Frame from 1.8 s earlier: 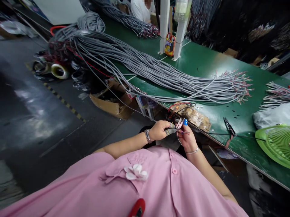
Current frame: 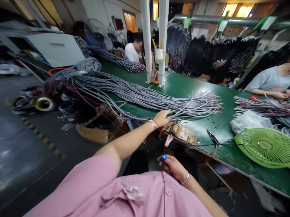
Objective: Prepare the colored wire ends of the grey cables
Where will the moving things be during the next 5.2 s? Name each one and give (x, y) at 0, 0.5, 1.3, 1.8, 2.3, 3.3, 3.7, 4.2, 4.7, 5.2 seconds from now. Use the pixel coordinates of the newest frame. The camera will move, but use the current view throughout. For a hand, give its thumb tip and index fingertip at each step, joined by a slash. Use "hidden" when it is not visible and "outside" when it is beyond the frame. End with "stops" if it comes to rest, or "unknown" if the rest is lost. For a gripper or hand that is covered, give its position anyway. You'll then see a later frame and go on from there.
grey cable with colored wire ends: (147, 119) (147, 120) (113, 161) (127, 154) (125, 154) (125, 138) (130, 145) (125, 142) (128, 146) (130, 141)
left hand: (172, 118)/(173, 113) (173, 115)/(173, 110) (128, 179)/(132, 176) (157, 159)/(160, 159) (150, 156)/(149, 158) (138, 156)/(138, 162) (140, 166)/(141, 168) (133, 152)/(133, 160) (142, 161)/(144, 165) (149, 167)/(150, 167)

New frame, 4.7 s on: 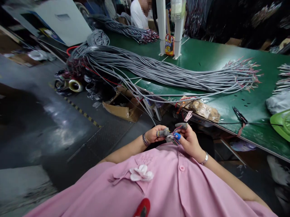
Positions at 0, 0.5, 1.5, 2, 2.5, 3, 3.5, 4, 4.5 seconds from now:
grey cable with colored wire ends: (151, 119) (152, 115) (159, 110) (160, 110) (160, 111) (161, 112) (154, 117) (152, 119) (150, 117)
left hand: (166, 133)/(166, 136) (173, 139)/(174, 138) (181, 122)/(182, 122) (181, 122)/(182, 123) (183, 123)/(181, 124) (180, 130)/(180, 131) (173, 134)/(174, 134) (175, 136)/(175, 135) (172, 130)/(173, 126)
right hand: (176, 134)/(175, 127) (181, 131)/(183, 137) (195, 111)/(189, 118) (194, 111)/(191, 118) (195, 111)/(190, 118) (197, 116)/(190, 122) (193, 123)/(188, 128) (187, 131)/(187, 135) (184, 135)/(185, 137)

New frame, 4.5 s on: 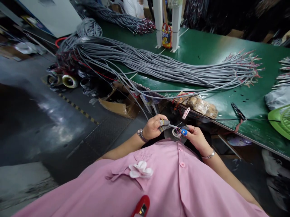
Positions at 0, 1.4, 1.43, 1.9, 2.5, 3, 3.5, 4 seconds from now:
grey cable with colored wire ends: (145, 115) (144, 118) (145, 118) (143, 114) (145, 111) (148, 112) (144, 116) (153, 125)
left hand: (168, 127)/(169, 123) (171, 144)/(176, 144) (171, 144)/(176, 145) (174, 125)/(177, 124) (178, 121)/(179, 121) (177, 124)/(178, 126) (173, 131)/(175, 131) (166, 104)/(172, 94)
right hand: (181, 132)/(181, 134) (183, 129)/(183, 126) (185, 127)/(185, 124) (192, 111)/(187, 119) (189, 108)/(185, 115) (194, 109)/(186, 115) (197, 113)/(188, 119) (192, 119)/(188, 123)

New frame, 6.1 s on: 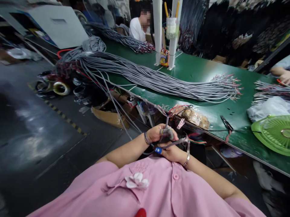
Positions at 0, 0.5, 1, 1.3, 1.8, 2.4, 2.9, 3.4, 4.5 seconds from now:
pair of grey cables with colored wire ends: (133, 125) (145, 125) (133, 122) (139, 123) (139, 124) (139, 126) (142, 127) (141, 123) (152, 121)
left hand: (169, 133)/(174, 137) (172, 134)/(171, 137) (159, 134)/(158, 135) (164, 138)/(163, 139) (165, 137)/(163, 138) (161, 139)/(160, 143) (162, 143)/(159, 147) (160, 135)/(161, 137) (176, 132)/(172, 135)

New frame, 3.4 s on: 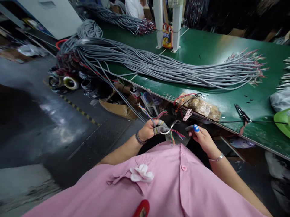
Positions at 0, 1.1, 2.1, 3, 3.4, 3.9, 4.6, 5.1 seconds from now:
pair of grey cables with colored wire ends: (141, 116) (151, 116) (147, 117) (142, 119) (141, 119) (143, 121) (138, 114) (142, 120)
left hand: (164, 129)/(166, 130) (182, 124)/(178, 127) (168, 132)/(168, 133) (164, 126)/(163, 125) (162, 123)/(162, 123) (167, 124)/(165, 124) (159, 121)/(159, 121) (169, 132)/(170, 129)
right hand: (194, 127)/(189, 133) (194, 110)/(187, 116) (189, 123)/(186, 126) (167, 131)/(168, 132) (168, 134)/(169, 138) (166, 139)/(165, 141) (176, 134)/(173, 138) (183, 135)/(183, 136)

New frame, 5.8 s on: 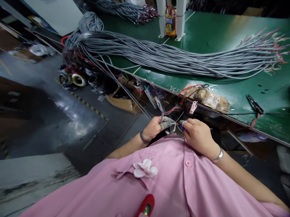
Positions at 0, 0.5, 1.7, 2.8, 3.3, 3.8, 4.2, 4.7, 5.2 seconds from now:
pair of grey cables with colored wire ends: (146, 113) (146, 112) (143, 111) (141, 111) (141, 113) (137, 111) (142, 111) (148, 115) (148, 111)
left hand: (174, 124)/(175, 123) (174, 126)/(175, 124) (170, 124)/(170, 121) (159, 124)/(162, 123) (167, 124)/(168, 122) (162, 116)/(163, 116) (167, 120)/(169, 120) (175, 130)/(175, 130) (175, 131)/(178, 131)
right hand: (185, 128)/(184, 130) (184, 128)/(183, 131) (180, 126)/(181, 124) (184, 123)/(181, 119) (180, 127)/(183, 119) (175, 146)/(172, 147) (194, 132)/(190, 126) (185, 135)/(178, 132) (202, 115)/(200, 122)

